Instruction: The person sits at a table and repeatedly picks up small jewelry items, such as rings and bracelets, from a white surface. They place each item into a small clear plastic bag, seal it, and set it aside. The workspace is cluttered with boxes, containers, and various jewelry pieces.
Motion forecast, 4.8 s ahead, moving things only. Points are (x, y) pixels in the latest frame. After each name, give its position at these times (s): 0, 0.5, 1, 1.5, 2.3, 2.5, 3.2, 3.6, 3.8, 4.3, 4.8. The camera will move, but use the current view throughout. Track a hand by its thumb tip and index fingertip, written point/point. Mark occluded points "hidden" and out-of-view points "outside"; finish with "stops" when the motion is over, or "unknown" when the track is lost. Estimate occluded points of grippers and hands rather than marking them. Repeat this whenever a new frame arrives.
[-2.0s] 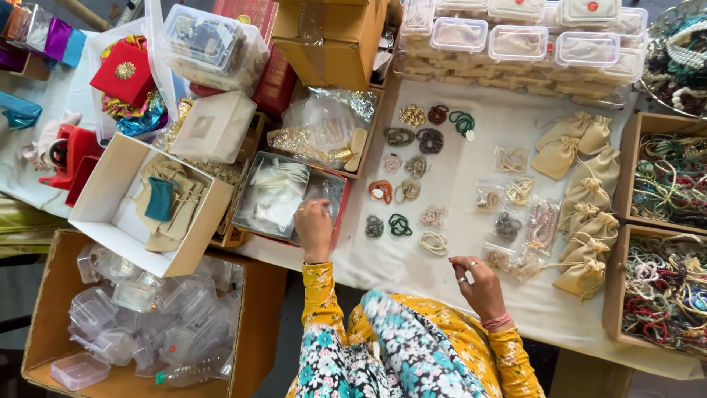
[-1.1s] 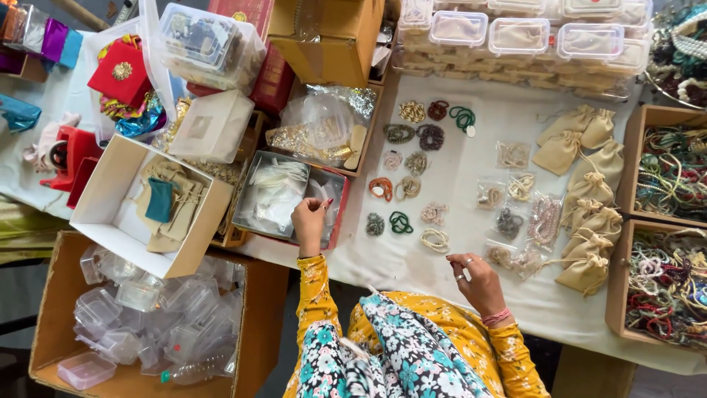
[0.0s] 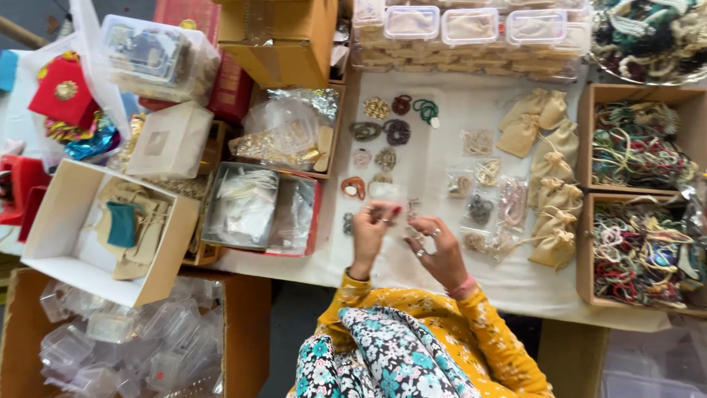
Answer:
clear plastic zip bag: (389, 206) (426, 217) (416, 216) (415, 215) (429, 233) (429, 232) (440, 235) (404, 198) (394, 194) (396, 187) (417, 185)
dark purple bead coil: (397, 132) (397, 132) (397, 132) (397, 132) (397, 132) (397, 132) (397, 132) (397, 132) (397, 132) (418, 142) (449, 154)
left hand: (392, 210)/(392, 207) (425, 227)/(429, 223) (430, 228)/(428, 229) (427, 227)/(418, 235) (429, 234)/(419, 243) (429, 234)/(419, 239) (452, 259)/(442, 203) (416, 214)/(397, 184) (405, 205)/(386, 174) (411, 196)/(387, 162) (437, 198)/(411, 159)
right hand: (408, 238)/(411, 221) (425, 241)/(436, 225) (427, 240)/(434, 218) (428, 239)/(432, 223) (441, 241)/(436, 235) (432, 244)/(431, 233) (443, 244)/(437, 236) (429, 185)/(420, 177) (410, 142)/(406, 120) (418, 142)/(415, 136) (460, 156)/(451, 144)

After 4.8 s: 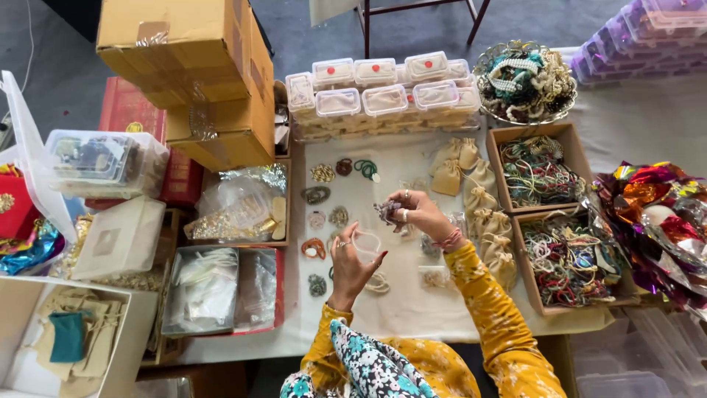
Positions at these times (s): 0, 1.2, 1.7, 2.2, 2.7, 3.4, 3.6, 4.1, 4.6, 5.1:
clear plastic zip bag: (366, 244) (383, 250) (389, 254) (377, 254) (382, 250) (389, 267) (389, 271) (386, 261) (398, 258) (393, 261)
dark purple bead coil: (389, 211) hidden (389, 267) (384, 264) (389, 261) (392, 274) (392, 276) (391, 273) (400, 272) (393, 265)
left hand: (386, 253)/(355, 222) (404, 255)/(368, 223) (382, 252)/(365, 226) (383, 271)/(386, 256) (386, 273)/(386, 252) (387, 269)/(387, 264) (382, 265)/(386, 265) (373, 263)/(360, 251) (381, 271)/(385, 258) (382, 272)/(382, 254)
right hand: (396, 212)/(386, 204) (403, 239)/(404, 216) (399, 264)/(388, 257) (399, 270)/(399, 253) (406, 265)/(404, 252) (402, 265)/(399, 264) (405, 263)/(398, 264) (407, 263)/(401, 259) (418, 260)/(408, 251) (407, 272)/(400, 259)

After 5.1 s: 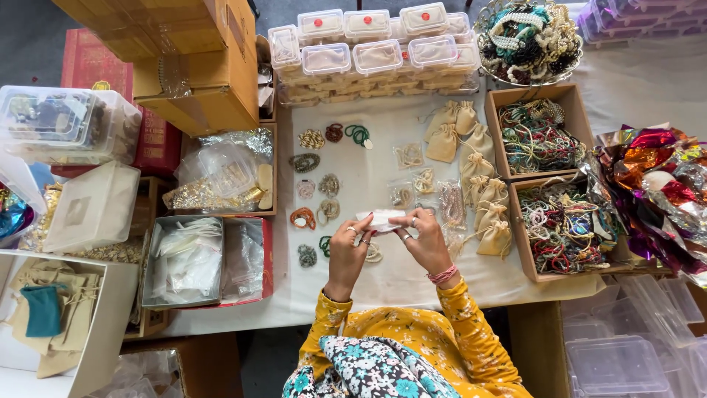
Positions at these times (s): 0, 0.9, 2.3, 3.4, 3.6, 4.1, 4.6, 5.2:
clear plastic zip bag: (383, 221) (386, 230) (382, 164) (388, 162) stops
dark purple bead coil: (383, 227) (387, 233) (383, 163) (388, 161) stops
clear plastic zip bag: hidden hidden hidden hidden hidden hidden (247, 226) (372, 237)
left hand: (373, 232)/(372, 213) (376, 236)/(375, 227) (347, 245)/(347, 241) (344, 256)/(346, 252) (344, 258)/(344, 252) (236, 262)/(227, 252) (249, 230)/(246, 231) (381, 236)/(377, 244)
right hand: (397, 231)/(391, 218) (398, 236)/(397, 217) (385, 160)/(387, 153) (394, 172)/(393, 147) (379, 184)/(383, 155) (404, 239)/(413, 211) (397, 248)/(398, 222) (384, 249)/(383, 230)

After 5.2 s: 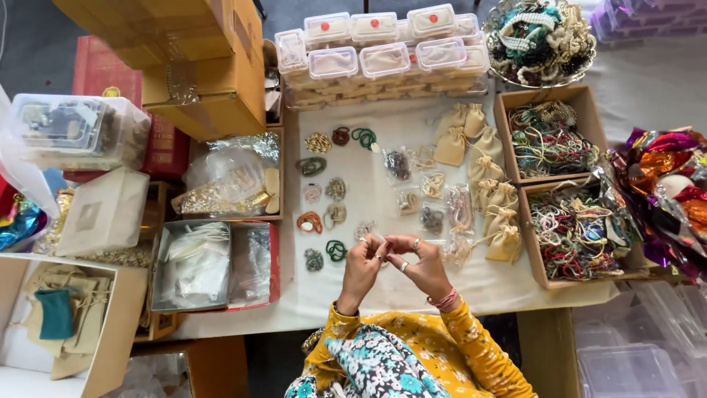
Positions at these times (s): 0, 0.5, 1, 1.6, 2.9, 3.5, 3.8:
clear plastic zip bag: (378, 245) (385, 254) (386, 254) (381, 257) (332, 221) (364, 226) (372, 242)
grey-green bead coil: (312, 166) (312, 166) (312, 166) (312, 166) (330, 162) (385, 209) (382, 230)
left hand: (387, 245)/(382, 252) (389, 248)/(385, 262) (388, 250)/(382, 259) (391, 262)/(382, 230) (347, 222)/(333, 206) (384, 231)/(360, 205) (388, 246)/(371, 221)
right hand: (390, 257)/(389, 239) (393, 259)/(391, 248) (390, 259)/(388, 253) (390, 255)/(386, 253) (333, 172)/(325, 167) (383, 215)/(378, 204) (385, 241)/(380, 219)

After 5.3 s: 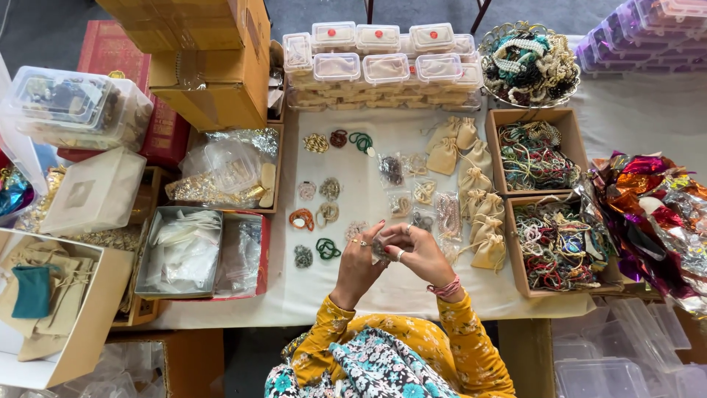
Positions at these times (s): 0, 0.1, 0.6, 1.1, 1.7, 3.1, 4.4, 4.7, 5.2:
clear plastic zip bag: (378, 252) (377, 250) (381, 249) (387, 255) (392, 258) hidden (369, 233) (373, 237) (373, 239)
grey-green bead coil: (379, 250) (378, 248) (383, 245) (388, 255) (397, 261) hidden (370, 235) (376, 245) (375, 246)
left hand: (389, 256)/(383, 223) (391, 255)/(381, 223) (393, 251)/(375, 217) (397, 262)/(388, 224) (400, 262)/(390, 228) (377, 245)/(362, 192) (370, 244)/(377, 225) (369, 237)/(380, 225) (367, 229)/(381, 235)
right hand: (388, 249)/(385, 236) (389, 248)/(385, 232) (390, 261)/(386, 235) (397, 257)/(393, 242) (399, 254)/(397, 242) (369, 240)/(363, 226) (385, 235)/(378, 222) (390, 229)/(384, 212) (385, 228)/(386, 222)

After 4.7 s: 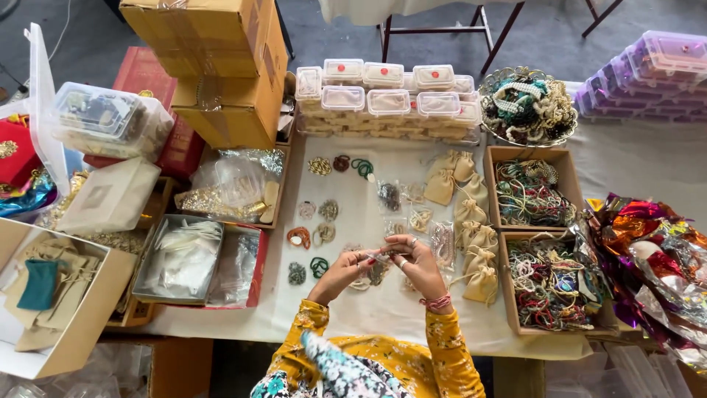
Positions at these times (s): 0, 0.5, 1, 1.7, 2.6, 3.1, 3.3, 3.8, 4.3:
left hand: (372, 264)/(383, 253) (371, 256)/(384, 263) (361, 247)/(376, 247) (359, 245)/(377, 239) (370, 274)/(373, 243) (390, 279)/(363, 233) (391, 276)/(361, 236) (386, 272)/(368, 256) (386, 273)/(372, 256)
right hand: (392, 257)/(388, 240) (388, 256)/(389, 250) (379, 265)/(377, 247) (380, 260)/(383, 247) (386, 256)/(384, 255) (397, 250)/(391, 251) (386, 259)/(384, 258) (380, 264)/(378, 255) (372, 275)/(368, 266)

